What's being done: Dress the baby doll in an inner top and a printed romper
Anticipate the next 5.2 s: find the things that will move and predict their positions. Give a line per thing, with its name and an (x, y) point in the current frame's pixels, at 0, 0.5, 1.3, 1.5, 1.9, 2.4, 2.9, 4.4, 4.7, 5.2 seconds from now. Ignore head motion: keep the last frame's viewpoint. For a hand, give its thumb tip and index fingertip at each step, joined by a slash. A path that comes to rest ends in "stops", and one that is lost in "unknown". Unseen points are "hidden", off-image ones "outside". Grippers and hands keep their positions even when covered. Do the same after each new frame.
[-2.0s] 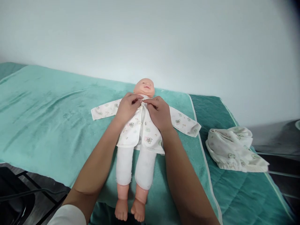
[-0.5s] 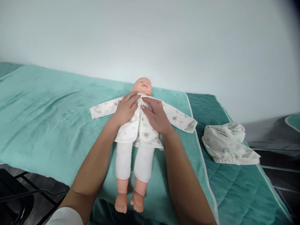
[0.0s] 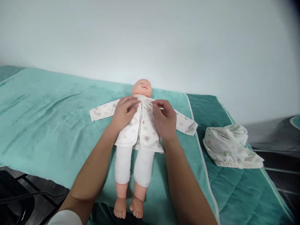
white printed baby top: (144, 126) (144, 127) (142, 127) (142, 127) (141, 129) (137, 130) (141, 116) (147, 126) (145, 123) (149, 124)
left hand: (137, 106)/(142, 103) (140, 109)/(140, 110) (141, 108)/(141, 111) (142, 108)/(142, 113) (140, 109)/(140, 112) (139, 110)/(139, 108) (140, 125)/(139, 124) (139, 108)/(145, 101) (139, 103)/(145, 97) (141, 105)/(144, 102)
right hand: (153, 106)/(151, 105) (145, 111)/(147, 114) (141, 113)/(142, 109) (140, 114)/(142, 110) (139, 116)/(141, 109) (138, 122)/(145, 118) (144, 126)/(146, 131) (148, 106)/(148, 107) (145, 101)/(145, 101) (157, 98)/(158, 100)

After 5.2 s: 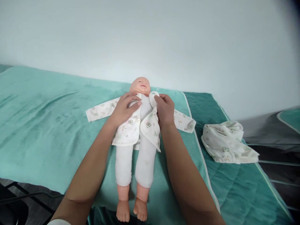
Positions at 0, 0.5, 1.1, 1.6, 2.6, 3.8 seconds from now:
white printed baby top: (148, 124) (147, 123) (162, 127) (168, 130) stops
left hand: (140, 104)/(143, 100) (143, 132)/(143, 120) (115, 119)/(111, 116) (103, 136)/(105, 130) (137, 187)/(144, 179) unknown
right hand: (155, 97)/(157, 99) (148, 135)/(152, 125) (172, 140)/(176, 136) (215, 154)/(215, 139) unknown

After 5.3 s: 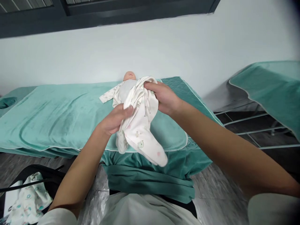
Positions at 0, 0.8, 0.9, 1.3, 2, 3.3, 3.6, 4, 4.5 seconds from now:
white printed baby pants: (139, 119) (138, 110) (132, 111) (138, 109) (136, 131) (140, 112) (139, 112) (135, 109) (136, 107)
left hand: (132, 104)/(139, 104) (127, 94)/(130, 90) (123, 85)/(130, 86) (138, 99)/(138, 103) (141, 120)/(142, 121) (140, 105)/(140, 102) (139, 103)/(138, 99) (137, 97)/(133, 96) (130, 98)/(132, 99)
right hand: (139, 83)/(138, 88) (141, 82)/(136, 90) (136, 93)/(131, 100) (143, 85)/(141, 87) (143, 121)/(141, 121) (149, 102)/(149, 100) (149, 103)/(148, 101) (139, 102)/(137, 97) (139, 95)/(139, 95)

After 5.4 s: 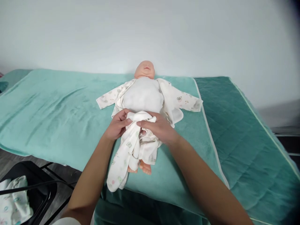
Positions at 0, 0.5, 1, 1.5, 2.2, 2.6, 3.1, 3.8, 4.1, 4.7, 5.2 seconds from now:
white printed baby pants: (136, 141) (137, 141) (138, 139) (135, 139) (140, 141) (136, 135) (139, 145) (140, 161) (137, 157) (135, 154) (138, 155)
left hand: (133, 120)/(130, 118) (134, 130)/(131, 126) (136, 128)/(135, 120) (133, 123)/(127, 120) (140, 135)/(140, 123) (133, 123)/(131, 119) (136, 142)/(132, 138) (132, 184)/(131, 180) (127, 170)/(126, 172) (119, 153)/(119, 149) (127, 173)/(122, 154)
right hand: (135, 124)/(136, 122) (138, 128)/(138, 119) (139, 122)/(139, 119) (132, 141)/(130, 131) (138, 122)/(135, 118) (134, 144)/(129, 132) (137, 138)/(137, 133) (138, 148)/(136, 144) (136, 148)/(139, 146) (134, 152)/(134, 147) (136, 151)/(140, 150)

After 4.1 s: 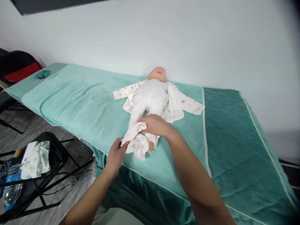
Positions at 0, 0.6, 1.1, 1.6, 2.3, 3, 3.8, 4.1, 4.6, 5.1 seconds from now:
white printed baby top: (174, 102) (174, 102) (174, 102) (174, 102) (174, 102) (174, 102) (169, 91) (170, 96) (178, 102) (166, 90)
white printed baby pants: (138, 140) (137, 136) (139, 138) (138, 130) (138, 128) (142, 125) (143, 127) (143, 127) (143, 127) (141, 131)
left hand: (129, 139)/(128, 144) (126, 127)/(126, 127) (129, 142)/(127, 130) (130, 118)/(127, 114) (122, 122)/(122, 122) (120, 110)/(121, 110) (128, 87)/(129, 86) (119, 95)/(123, 92) (135, 95)/(137, 95) (135, 118)/(138, 119)
right hand: (139, 130)/(141, 129) (137, 128)/(137, 127) (139, 129)/(142, 130) (141, 122)/(141, 123) (139, 120)/(137, 118) (155, 105)/(150, 112) (165, 101)/(166, 99) (174, 102)/(178, 102) (185, 108)/(188, 105) (148, 110)/(150, 111)

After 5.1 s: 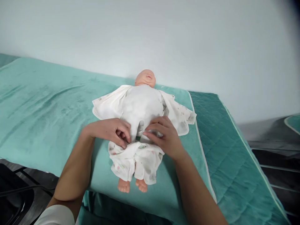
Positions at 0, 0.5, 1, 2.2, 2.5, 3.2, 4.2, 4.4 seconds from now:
white printed baby pants: (136, 158) (133, 158) (139, 140) stops
left hand: (128, 147)/(131, 146) (130, 143)/(126, 140) (127, 107)/(123, 108) (124, 120)/(123, 117) (125, 111)/(121, 109) unknown
right hand: (144, 132)/(145, 132) (133, 156)/(142, 149) (159, 119)/(161, 126) (164, 120)/(166, 118) (165, 116)/(164, 114) (153, 119)/(160, 112) (158, 118)/(161, 115) (160, 120)/(162, 113)

